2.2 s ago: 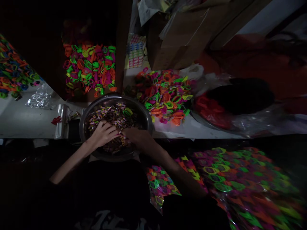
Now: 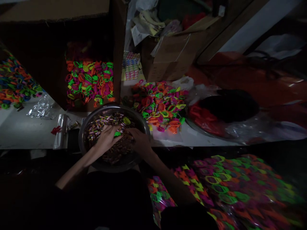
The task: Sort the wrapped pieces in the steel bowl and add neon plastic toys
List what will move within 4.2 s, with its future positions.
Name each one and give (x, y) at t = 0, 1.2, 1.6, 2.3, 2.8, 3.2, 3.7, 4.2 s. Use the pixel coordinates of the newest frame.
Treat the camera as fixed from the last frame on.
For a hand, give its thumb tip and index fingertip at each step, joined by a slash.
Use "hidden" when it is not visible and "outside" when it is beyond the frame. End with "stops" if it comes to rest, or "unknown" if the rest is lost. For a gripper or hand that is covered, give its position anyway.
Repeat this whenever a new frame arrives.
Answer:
yellow plastic toy: (127, 121) (127, 120) (127, 124) (120, 131) (121, 135) (119, 141) (116, 148) (126, 125)
left hand: (121, 135)/(121, 128) (126, 123)/(128, 118) (128, 127)/(127, 124) (124, 133)/(122, 130) (122, 136)/(121, 134) (120, 143)/(121, 143) (117, 146)/(117, 146) (107, 138)/(108, 130)
right hand: (127, 140)/(123, 131) (160, 116)/(162, 117) (139, 129)/(139, 127) (134, 137)/(125, 129) (133, 141)/(123, 135) (130, 147)/(123, 145) (131, 149)/(123, 148) (138, 129)/(138, 130)

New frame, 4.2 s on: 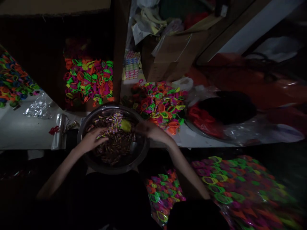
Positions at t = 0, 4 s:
left hand: (106, 139)/(108, 130) (98, 118)/(100, 110)
right hand: (138, 130)/(138, 131) (106, 110)/(103, 109)

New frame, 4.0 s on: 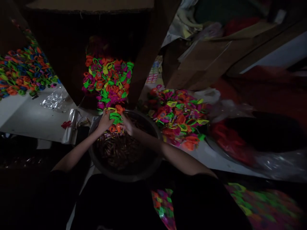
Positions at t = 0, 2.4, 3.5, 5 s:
left hand: (112, 120)/(114, 112) (102, 100)/(97, 97) (101, 96)/(97, 95) (105, 112)/(99, 100)
right hand: (121, 112)/(118, 111) (109, 107)/(110, 97) (106, 95)/(105, 95) (140, 143)/(136, 139)

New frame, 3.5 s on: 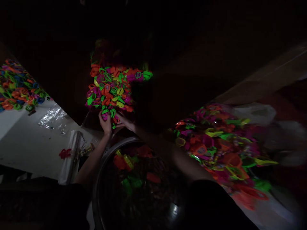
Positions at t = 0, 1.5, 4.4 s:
left hand: (108, 113)/(104, 111) (113, 132)/(105, 117) (110, 130)/(106, 126)
right hand: (114, 112)/(114, 110) (168, 193)/(160, 183) (170, 187)/(166, 181)

